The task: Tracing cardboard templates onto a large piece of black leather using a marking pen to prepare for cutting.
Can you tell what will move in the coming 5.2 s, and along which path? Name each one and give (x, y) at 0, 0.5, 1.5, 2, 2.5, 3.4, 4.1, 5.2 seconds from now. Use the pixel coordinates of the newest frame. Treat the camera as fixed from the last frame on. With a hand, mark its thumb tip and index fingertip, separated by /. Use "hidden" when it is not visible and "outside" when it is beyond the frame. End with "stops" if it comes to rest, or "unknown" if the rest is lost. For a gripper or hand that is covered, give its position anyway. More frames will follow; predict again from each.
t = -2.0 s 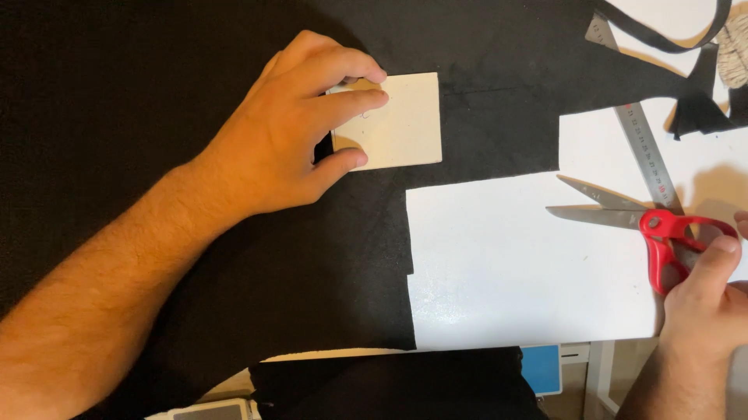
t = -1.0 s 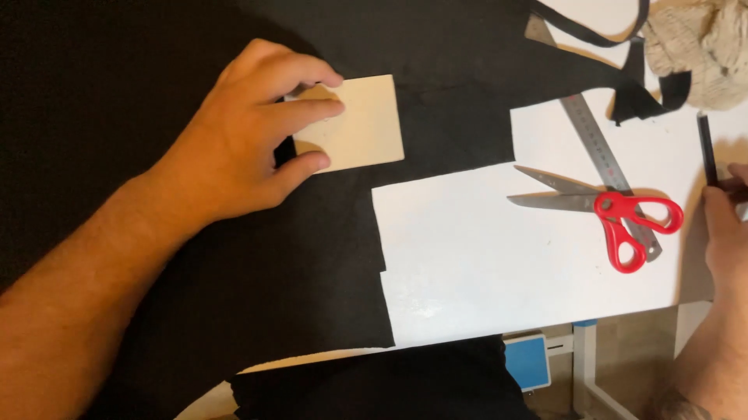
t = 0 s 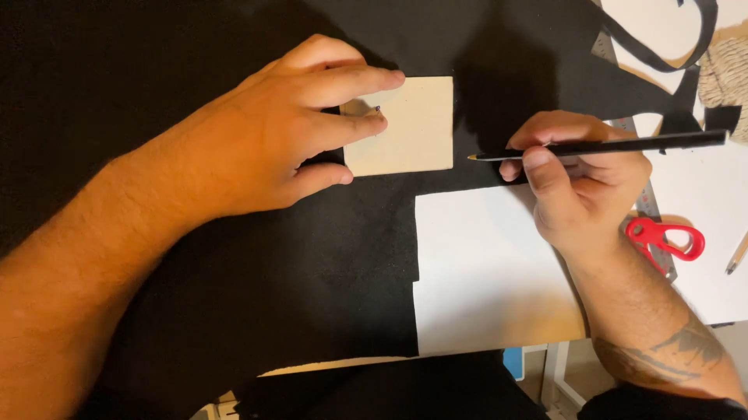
square cardboard template: (399, 126) (403, 123) (404, 123) (400, 126) (401, 128) (402, 125) (410, 112) (409, 122)
black marking pen: (600, 147) (573, 162) (542, 180) (519, 195) (454, 207) (436, 208) (563, 168) (545, 70)
left hand: (353, 179)/(375, 131) (355, 175)/(374, 130) (352, 175)/(373, 136) (354, 158)/(364, 136) (363, 161)/(353, 152) (370, 162)/(352, 161) (426, 167)/(423, 156) (421, 189)/(424, 162)
right hand: (535, 144)/(533, 142) (507, 162)/(508, 160) (481, 175)/(477, 172) (455, 190)/(450, 178) (401, 206)/(392, 193) (395, 207)/(386, 193) (503, 170)/(500, 164) (485, 99)/(496, 110)

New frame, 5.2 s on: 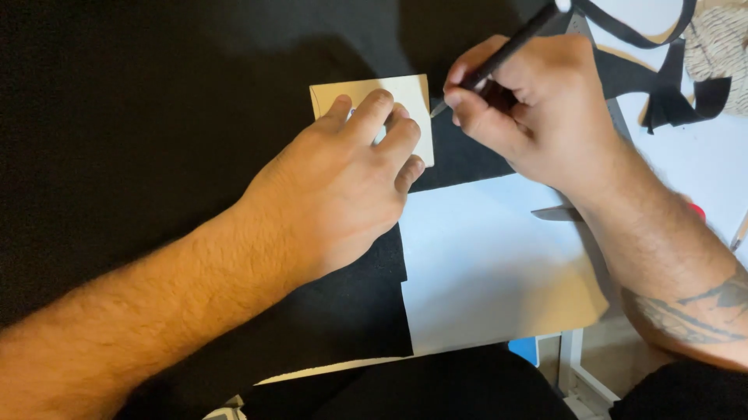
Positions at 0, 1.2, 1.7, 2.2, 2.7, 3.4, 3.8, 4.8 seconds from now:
black marking pen: (500, 58) (523, 38) (518, 41) (507, 54) (518, 26) (448, 59) (449, 46) (404, 34)
left hand: (392, 189)/(394, 161) (398, 185)/(390, 169) (404, 186)/(397, 172) (414, 269)/(409, 156) (417, 283)/(405, 163) (419, 289)/(407, 168) (421, 288)/(414, 164) (429, 281)/(421, 166)
right hand: (445, 93)/(458, 103) (457, 49)/(462, 77) (457, 50)/(459, 63) (449, 57)/(450, 63) (452, 31)/(457, 40) (386, 63)/(390, 60) (385, 59)/(388, 62) (346, 50)/(349, 59)

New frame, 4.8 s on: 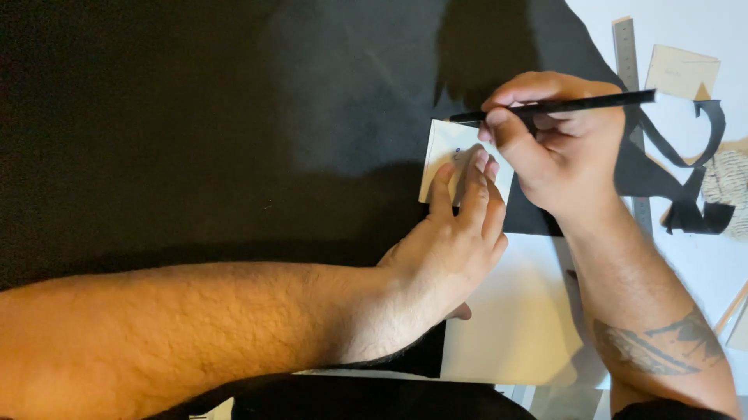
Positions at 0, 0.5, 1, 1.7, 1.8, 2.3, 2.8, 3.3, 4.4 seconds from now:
square cardboard template: (465, 163) (456, 164) (445, 160) (442, 159) (438, 158) (440, 153) (482, 171) (475, 167) (475, 168)
black marking pen: (552, 106) (519, 106) (493, 120) (480, 142) (477, 134) (475, 152) (646, 215) (573, 231) (595, 216)
left hand: (466, 312)/(490, 208) (462, 314)/(490, 212) (470, 335)/(488, 210) (468, 331)/(477, 225) (467, 334)/(478, 222) (469, 329)/(471, 226) (452, 183)/(442, 201) (435, 160)/(420, 165) (429, 158)/(427, 166)
right hand: (494, 103)/(494, 110) (465, 107)/(465, 119) (443, 126)/(445, 135) (426, 168)/(427, 166) (429, 164)/(430, 166) (425, 181)/(424, 177) (595, 208)/(599, 198) (518, 216)/(518, 218) (529, 200)/(529, 207)

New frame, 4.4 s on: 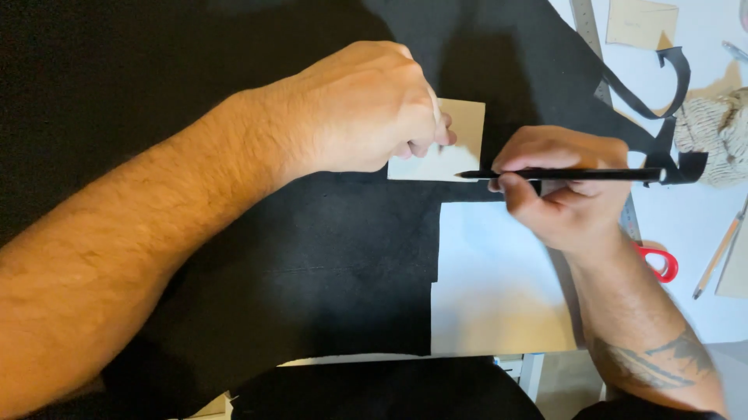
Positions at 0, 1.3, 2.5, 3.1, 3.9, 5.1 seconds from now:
square cardboard template: (442, 141) (467, 145) (714, 19) outside (703, 41) outside
black marking pen: (562, 175) (642, 273) (732, 239) stops
narrow rectangular cardboard template: (642, 23) (642, 23) (642, 23) (642, 23) (680, 52) (311, 139)
left hand: (398, 137)/(395, 145) (413, 188)/(430, 151) outside (276, 291)/(271, 217) (318, 365)/(292, 304) (302, 381)/(264, 307)
right hand: (498, 167)/(498, 174) (605, 263)/(602, 248) (659, 284)/(665, 264) (627, 285)/(643, 237) (668, 53)/(708, 5) (310, 131)/(304, 122)

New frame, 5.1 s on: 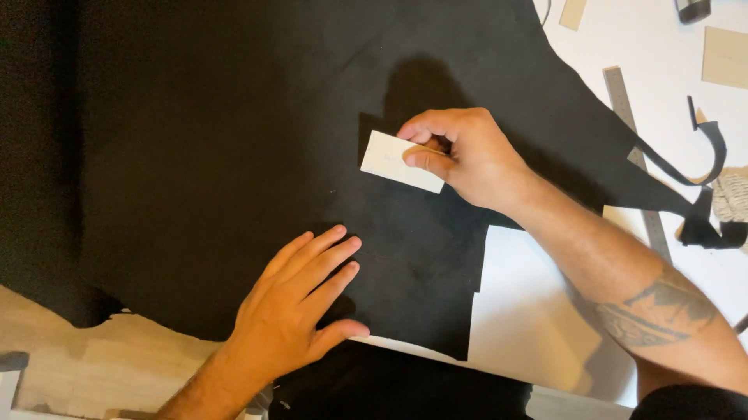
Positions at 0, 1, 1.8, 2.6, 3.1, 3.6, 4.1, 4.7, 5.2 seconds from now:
black marking pen: outside outside (718, 293) (508, 157) (502, 159) (499, 160) (489, 159) (488, 145) (495, 143)
narrow rectangular cardboard template: (403, 162) (423, 178) (417, 176) (420, 175) stops
left hand: (374, 331)/(354, 271) (415, 192)/(427, 168) (408, 193)/(403, 177) (408, 188)/(401, 175) (412, 171)/(405, 178) (427, 187)/(436, 180) (429, 191)/(433, 186) (428, 189)/(436, 182) (427, 185)/(425, 186)
right hand: (405, 155)/(402, 148) outside (697, 271)/(701, 254) (461, 181)/(468, 183) (456, 186)/(463, 186) (454, 186)/(461, 183) (452, 186)/(457, 181) (462, 156)/(470, 159) (471, 151)/(479, 155)

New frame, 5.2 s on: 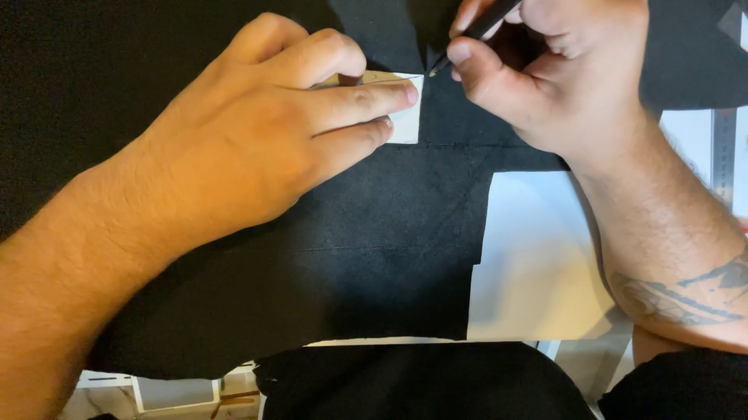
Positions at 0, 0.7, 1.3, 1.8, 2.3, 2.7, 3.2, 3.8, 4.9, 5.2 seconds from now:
black marking pen: (491, 16) (486, 19) (577, 71) (556, 67) (469, 17) (425, 25) (427, 21) (453, 4) outside outside
narrow rectangular cardboard template: (365, 106) (365, 109) (356, 104) (359, 103) (374, 91) (377, 94) stops
left hand: (375, 122)/(372, 122) (383, 126)/(380, 120) (399, 240)/(403, 122) (404, 277)/(407, 123) (415, 283)/(412, 100) (422, 282)/(403, 107) (423, 281)/(402, 106) (423, 281)/(407, 98) (423, 284)/(406, 103) (424, 282)/(412, 109)
right hand: (447, 41)/(462, 44) (441, 47)/(456, 49) (473, 64)/(490, 62) (455, 63)/(472, 57) (371, 53)/(384, 31) (332, 57)/(354, 38) (333, 50)/(361, 36) (353, 33)/(370, 14) (287, 0)/(318, 19) (292, 18)/(314, 26)

